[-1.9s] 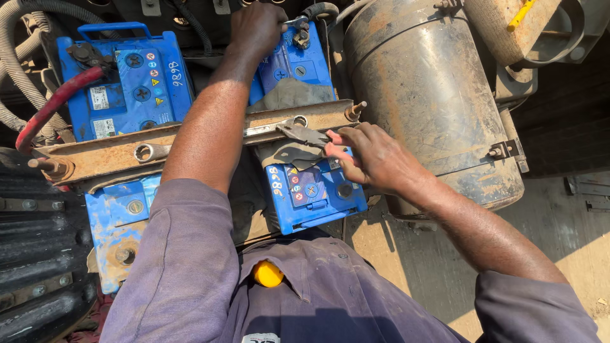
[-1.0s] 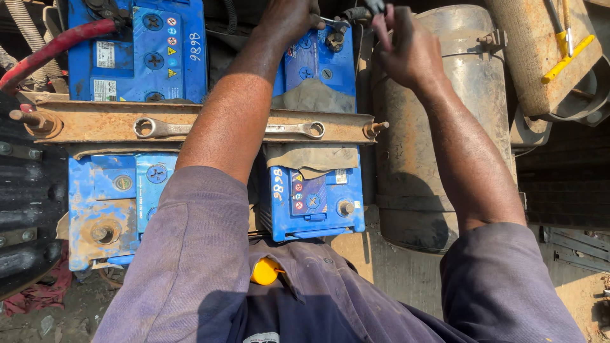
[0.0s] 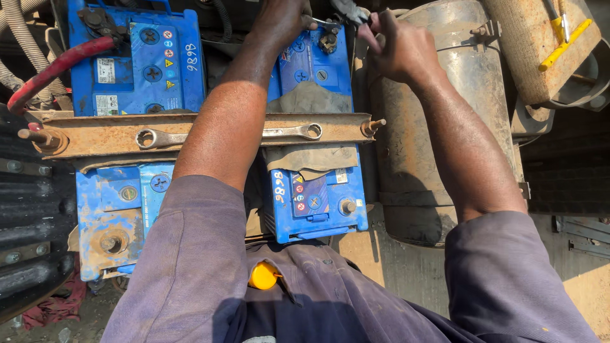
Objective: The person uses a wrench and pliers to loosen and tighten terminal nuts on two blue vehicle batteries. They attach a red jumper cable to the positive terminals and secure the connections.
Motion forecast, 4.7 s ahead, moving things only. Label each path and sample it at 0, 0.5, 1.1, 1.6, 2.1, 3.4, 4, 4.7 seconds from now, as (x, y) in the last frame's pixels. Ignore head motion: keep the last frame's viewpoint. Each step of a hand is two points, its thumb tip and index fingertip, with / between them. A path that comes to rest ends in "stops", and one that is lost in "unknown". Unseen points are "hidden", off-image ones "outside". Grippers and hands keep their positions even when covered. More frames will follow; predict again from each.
red-handled pliers: (364, 29) (385, 40) (406, 15) (376, 31) (406, 88) (317, 188) stops
small silver wrench: (322, 22) (318, 31) (321, 41) (323, 38) hidden hidden (314, 4) (298, 47)
left hand: (315, 22)/(307, 15) (306, 42)/(300, 46) (304, 56)/(302, 58) (306, 52)/(305, 53) (297, 35)/(282, 26) (341, 8)/(330, 8) (317, 16)/(303, 12) (294, 53)/(285, 46)
right hand: (368, 43)/(379, 32) (378, 71)/(391, 40) (387, 16)/(404, 4) (374, 36)/(385, 18) (394, 114)/(401, 87) (313, 53)/(326, 20) (307, 54)/(318, 22) (307, 55)/(319, 25)

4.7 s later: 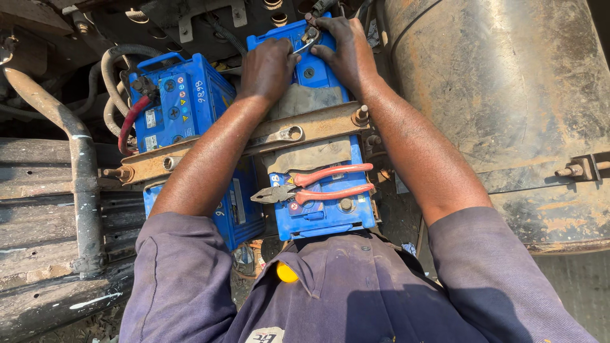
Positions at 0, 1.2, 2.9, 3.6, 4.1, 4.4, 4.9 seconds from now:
small silver wrench: (301, 48) hidden (304, 35) (307, 35) (309, 35) (301, 41) hidden
left hand: (299, 55)/(288, 52) outside outside unknown
right hand: (314, 52)/(317, 18) (313, 53)/(323, 17) (315, 53)/(325, 20) (317, 55)/(325, 27) (315, 54)/(326, 19) (316, 55)/(326, 20) (318, 55)/(326, 24)

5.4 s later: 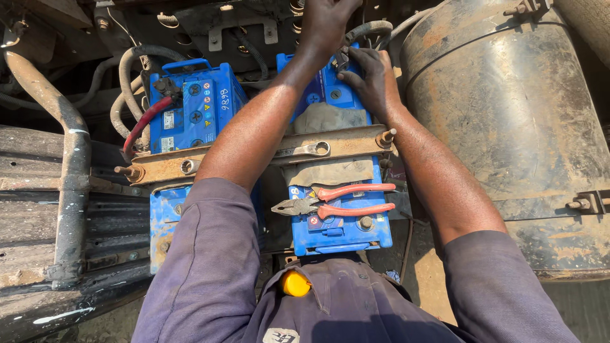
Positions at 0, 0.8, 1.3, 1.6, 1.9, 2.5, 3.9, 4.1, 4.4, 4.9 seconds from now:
red-handled pliers: (332, 202) (332, 202) (332, 202) (332, 202) (332, 202) (332, 202) (335, 191) (341, 186) (337, 189) (339, 191)
left hand: outside/(358, 9) (391, 8)/(381, 15) (358, 4)/(352, 22) (332, 38)/(325, 54) (341, 30)/(331, 49) outside unknown
right hand: (340, 77)/(350, 47) (340, 80)/(350, 55) (337, 80)/(350, 48) (337, 78)/(350, 49) (336, 81)/(351, 51) (358, 71)/(364, 57) (343, 199)/(335, 180) (353, 197)/(343, 176) (345, 203)/(341, 176) (343, 202)/(337, 181)

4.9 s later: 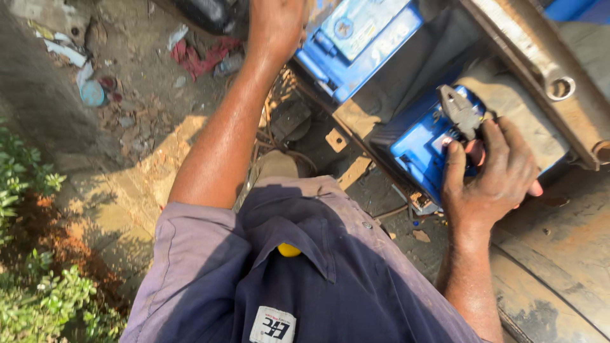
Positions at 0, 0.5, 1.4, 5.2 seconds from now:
red-handled pliers: (478, 141) (479, 146) (490, 157) (479, 174)
right hand: (457, 151)/(488, 131) (455, 149)/(488, 139) (466, 152)/(499, 155) outside/(484, 13)

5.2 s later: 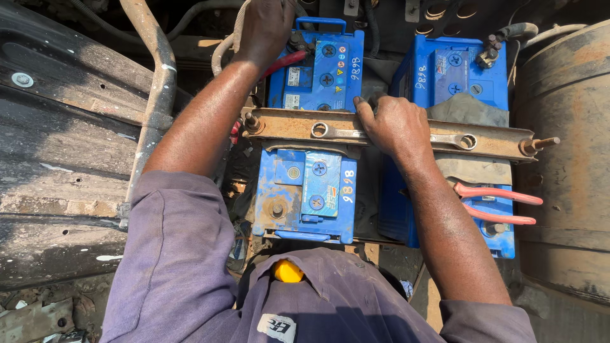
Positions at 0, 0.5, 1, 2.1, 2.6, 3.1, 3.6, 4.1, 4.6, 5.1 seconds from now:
small silver wrench: hidden (271, 12) hidden (282, 71) (273, 70) (266, 69) (259, 68) (259, 77) (237, 86) (320, 162)
left hand: outside outside/(275, 4) outside (296, 66)/(285, 56) unknown
right hand: (357, 101)/(379, 119) (354, 102)/(376, 120) (355, 104)/(375, 118) (353, 105)/(372, 120) (356, 103)/(373, 114) (372, 106)/(386, 114) (325, 32)/(331, 14) (338, 60)/(340, 35) (484, 186)/(490, 151) (485, 224)/(508, 193)

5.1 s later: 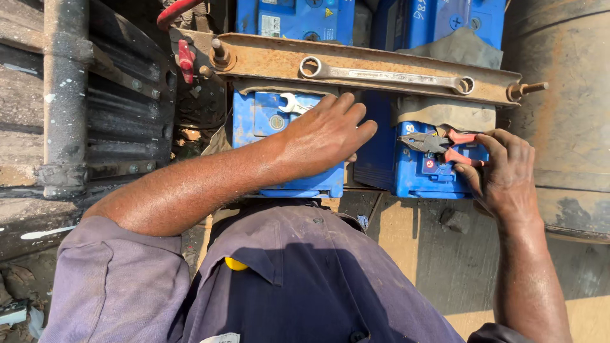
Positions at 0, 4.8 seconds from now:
red-handled pliers: (454, 149) (566, 137)
left hand: (350, 149)/(357, 130) (427, 140)/(427, 90)
right hand: (456, 168)/(482, 137) outside

